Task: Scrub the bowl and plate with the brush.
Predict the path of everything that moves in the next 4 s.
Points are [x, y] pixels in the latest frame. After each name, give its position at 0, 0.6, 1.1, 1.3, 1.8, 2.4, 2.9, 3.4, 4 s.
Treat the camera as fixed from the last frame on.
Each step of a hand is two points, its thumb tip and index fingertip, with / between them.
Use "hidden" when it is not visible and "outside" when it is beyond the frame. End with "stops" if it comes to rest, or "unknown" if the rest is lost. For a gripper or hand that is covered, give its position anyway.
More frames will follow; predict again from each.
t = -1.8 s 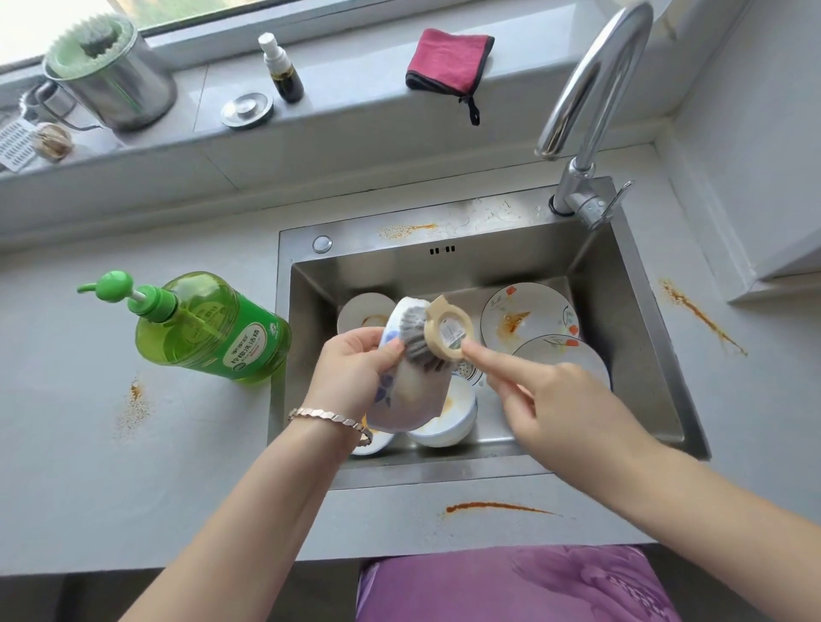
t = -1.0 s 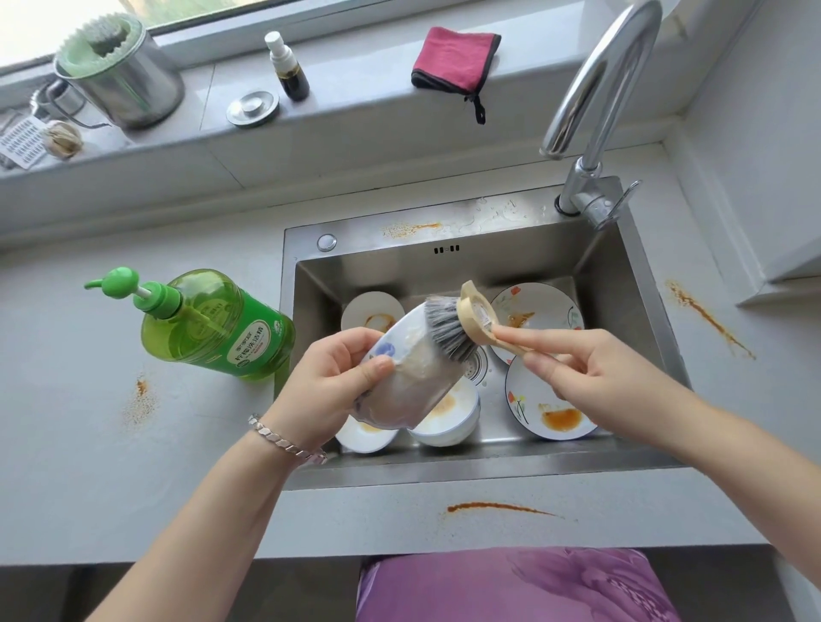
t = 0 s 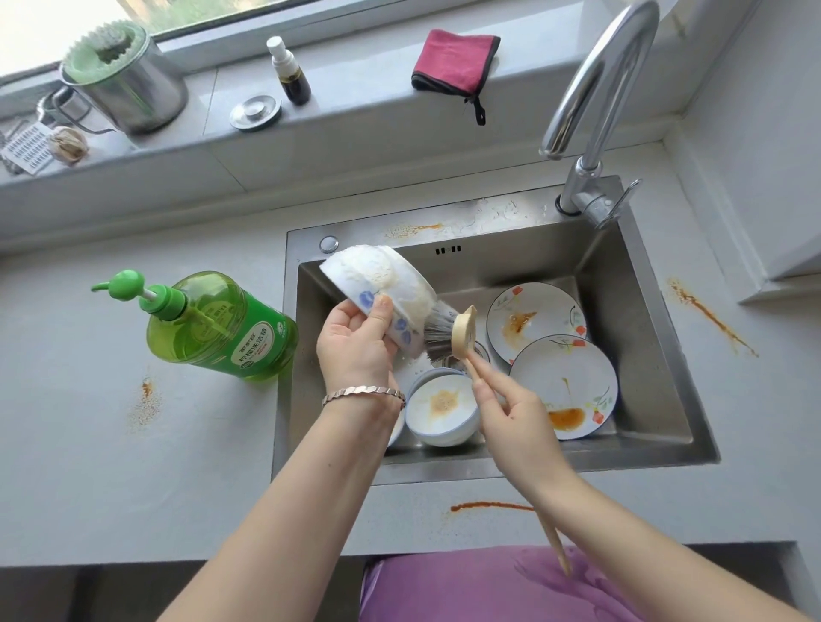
long-handled beige dish brush: [480, 380] [473, 400] [517, 372] [502, 384] [505, 368] [529, 360] [533, 344] [513, 351] [491, 359]
white bowl with blue flowers: [382, 295] [381, 287] [411, 311] [402, 322] [407, 323] [431, 337] [445, 322] [442, 326] [438, 325]
left hand: [384, 296]/[380, 288] [386, 288]/[381, 281] [390, 304]/[390, 294] [388, 313]/[389, 303] [387, 320]/[388, 305] [423, 332]/[425, 327] [447, 331]/[446, 324] [456, 347]/[458, 343] [434, 349]/[437, 342]
right hand: [471, 378]/[456, 336] [467, 399]/[450, 355] [509, 370]/[490, 334] [498, 385]/[476, 340] [498, 362]/[476, 330] [526, 354]/[506, 334] [530, 340]/[515, 320] [512, 351]/[499, 330] [491, 360]/[476, 341]

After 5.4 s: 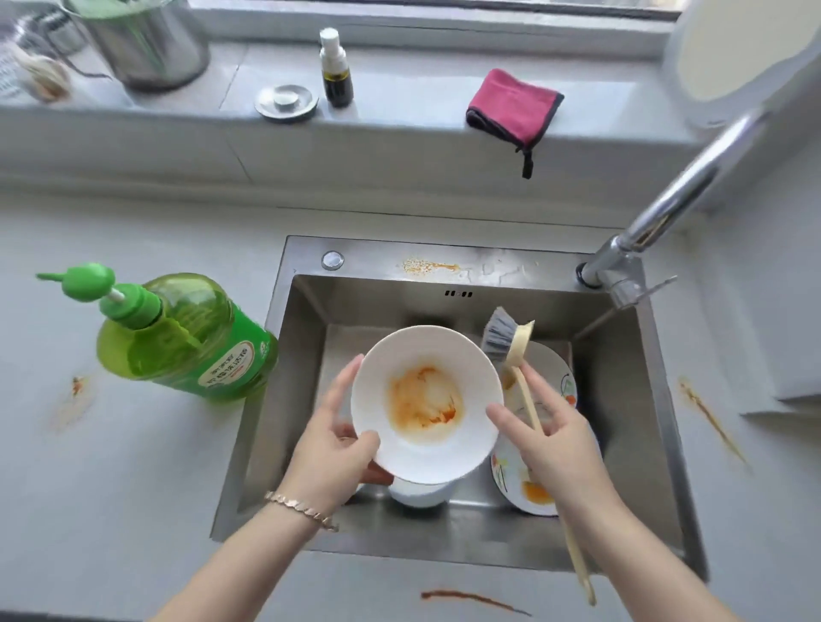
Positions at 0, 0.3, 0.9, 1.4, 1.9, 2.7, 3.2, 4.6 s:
long-handled beige dish brush: [531, 408] [656, 470] [652, 492] [571, 517] [522, 545] [542, 487] [513, 487] [537, 561]
white bowl with black rose drawing: [426, 404] [521, 464] [514, 505] [499, 501] [502, 488] [509, 493] [503, 505] [497, 491]
left hand: [369, 439]/[370, 356] [479, 519]/[456, 414] [507, 586]/[450, 433] [481, 570]/[445, 435] [493, 533]/[460, 420] [492, 517]/[469, 415] [490, 532]/[466, 421] [468, 494]/[462, 423]
right hand: [485, 404]/[507, 347] [603, 472]/[623, 391] [675, 517]/[629, 471] [591, 519]/[531, 490] [528, 558]/[478, 536] [552, 500]/[509, 483] [528, 496]/[479, 475] [526, 536]/[494, 508]

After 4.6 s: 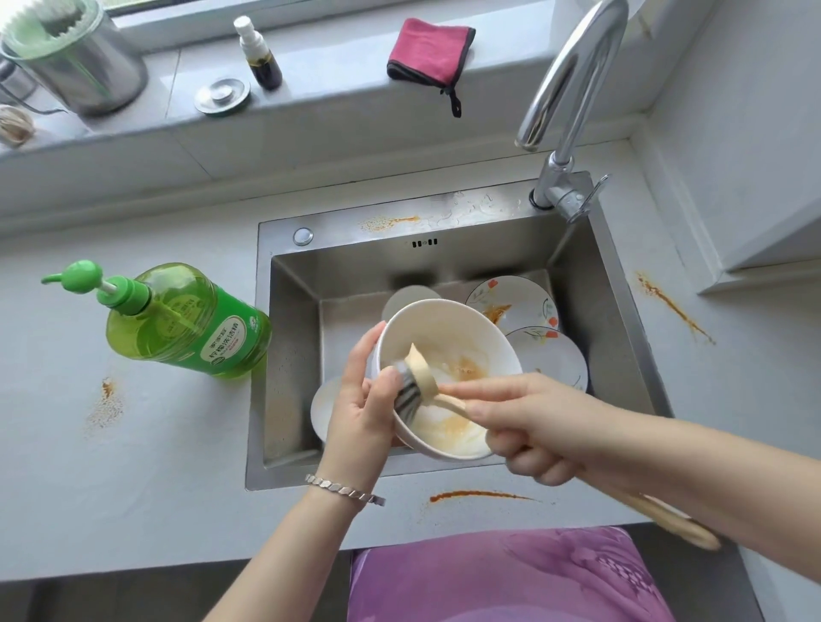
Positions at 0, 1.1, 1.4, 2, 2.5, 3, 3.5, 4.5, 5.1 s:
long-handled beige dish brush: [468, 410] [516, 412] [483, 423] [535, 372] [537, 365] [519, 358] [493, 439] [529, 368] [534, 372]
white bowl with black rose drawing: [449, 380] [447, 363] [446, 366] [441, 391] [436, 404] [446, 408] [437, 404] [433, 358] [451, 343]
left hand: [406, 371]/[400, 324] [413, 372]/[398, 315] [410, 367]/[399, 314] [407, 380]/[392, 337] [407, 377]/[393, 340] [417, 382]/[403, 344] [407, 396]/[403, 345] [382, 364]/[384, 326] [482, 419]/[499, 376]
right hand: [460, 396]/[428, 378] [473, 355]/[467, 335] [450, 392]/[421, 369] [578, 408]/[501, 378] [565, 377]/[498, 370] [553, 389]/[490, 375] [494, 445]/[456, 448] [500, 351]/[498, 308] [500, 351]/[522, 315]

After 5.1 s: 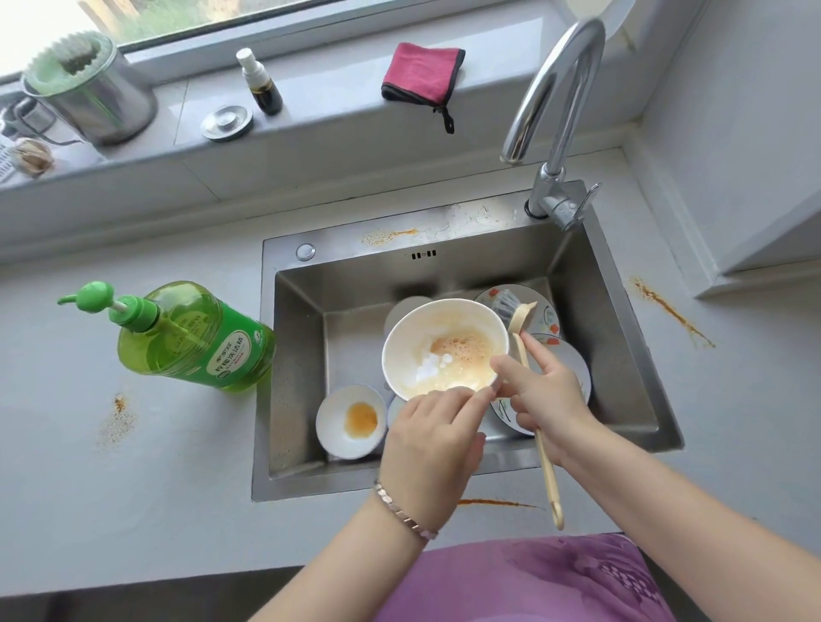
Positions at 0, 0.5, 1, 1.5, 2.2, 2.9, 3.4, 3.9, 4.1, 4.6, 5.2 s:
long-handled beige dish brush: [529, 378] [512, 355] [477, 374] [468, 368] [445, 393] [466, 351] [465, 353] [504, 325] [482, 332] [489, 326] [445, 359]
white bowl with black rose drawing: [445, 351] [421, 389] [395, 421] [409, 429] [389, 354] [397, 368] [399, 384] [407, 348] [398, 359] [390, 341] [370, 300]
left hand: [477, 425]/[492, 383] [421, 399]/[408, 342] [405, 434]/[387, 374] [415, 436]/[407, 375] [384, 343]/[359, 301] [397, 357]/[394, 312] [392, 381]/[398, 326] [380, 359]/[377, 299] [392, 367]/[384, 306] [355, 347]/[353, 293] [366, 287]/[326, 268]
right hand: [493, 358]/[516, 322] [487, 342]/[489, 308] [482, 384]/[444, 368] [486, 378]/[452, 370] [472, 429]/[430, 388] [480, 368]/[441, 334] [489, 363]/[446, 345] [507, 327]/[478, 308] [494, 329]/[451, 308] [493, 322]/[471, 310] [451, 391]/[430, 345]

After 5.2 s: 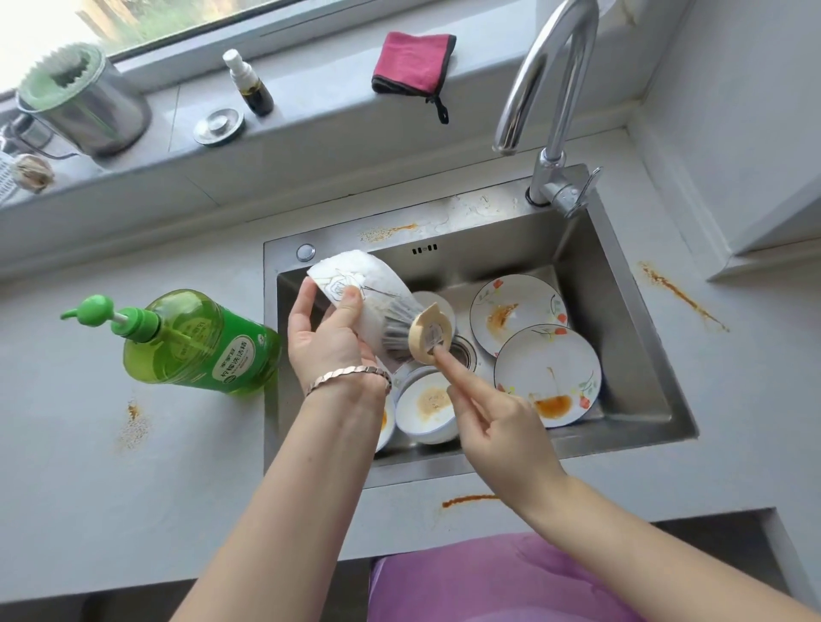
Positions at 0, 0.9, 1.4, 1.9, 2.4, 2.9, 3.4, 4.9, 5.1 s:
long-handled beige dish brush: [444, 359] [458, 367] [445, 383] [488, 384] [472, 371] [464, 363] [520, 341] [486, 368] [485, 377]
white bowl with black rose drawing: [366, 301] [367, 287] [365, 298] [370, 324] [384, 360] [378, 356] [399, 321] [368, 328] [368, 328]
white bowl with blue rim: [384, 423] [384, 423] [384, 423] [384, 423] [384, 423] [384, 423] [384, 423] [384, 423] [331, 337]
left hand: [361, 289]/[320, 272] [362, 275]/[315, 259] [350, 291]/[305, 281] [341, 317]/[324, 288] [363, 354]/[353, 312] [362, 347]/[341, 311] [396, 330]/[403, 312] [358, 395]/[367, 378] [362, 381]/[373, 379]
right hand: [452, 391]/[428, 345] [452, 385]/[436, 346] [441, 391]/[432, 345] [477, 375]/[460, 341] [471, 376]/[449, 346] [466, 359]/[445, 341] [521, 339]/[505, 326] [487, 380]/[467, 362] [489, 388]/[465, 372]

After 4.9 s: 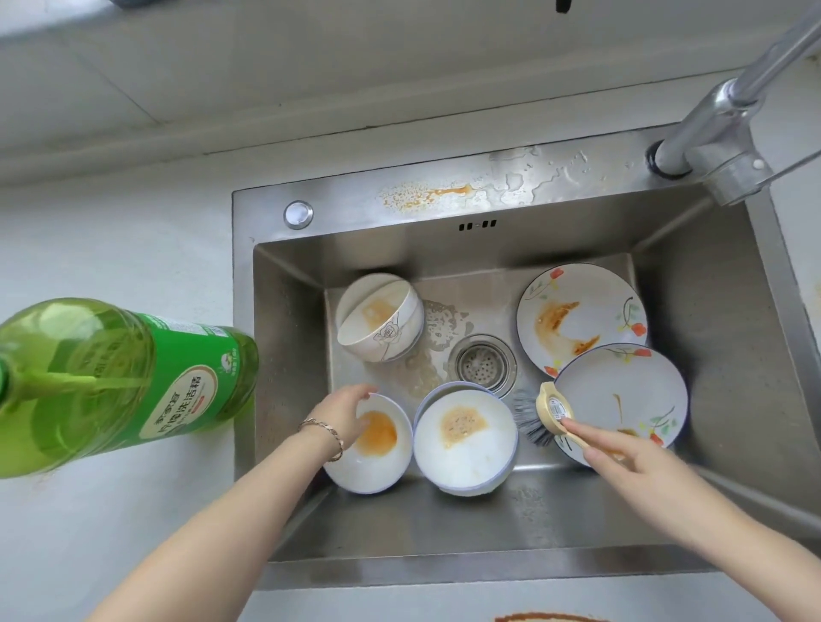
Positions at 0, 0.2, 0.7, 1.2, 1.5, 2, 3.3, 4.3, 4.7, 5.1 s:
long-handled beige dish brush: [577, 436] [573, 446] [543, 454] [549, 454] [633, 484] [805, 519] outside outside outside outside
white bowl with blue rim: [368, 442] [368, 440] [368, 437] [370, 447] [476, 483] [589, 522] [521, 519] [528, 512] [516, 532] [540, 585]
left hand: [365, 418]/[375, 390] [369, 395]/[383, 390] [359, 390]/[371, 388] [321, 417]/[335, 405] [388, 470]/[407, 461] outside/[507, 515] [481, 592]/[443, 519] [499, 591]/[459, 496] [455, 585]/[468, 519] outside/[518, 574]
right hand: [573, 449]/[549, 425] [573, 457]/[545, 438] [546, 463]/[523, 442] [547, 460]/[521, 431] [562, 487]/[568, 396] [742, 525]/[700, 424] outside outside outside outside/[657, 607]

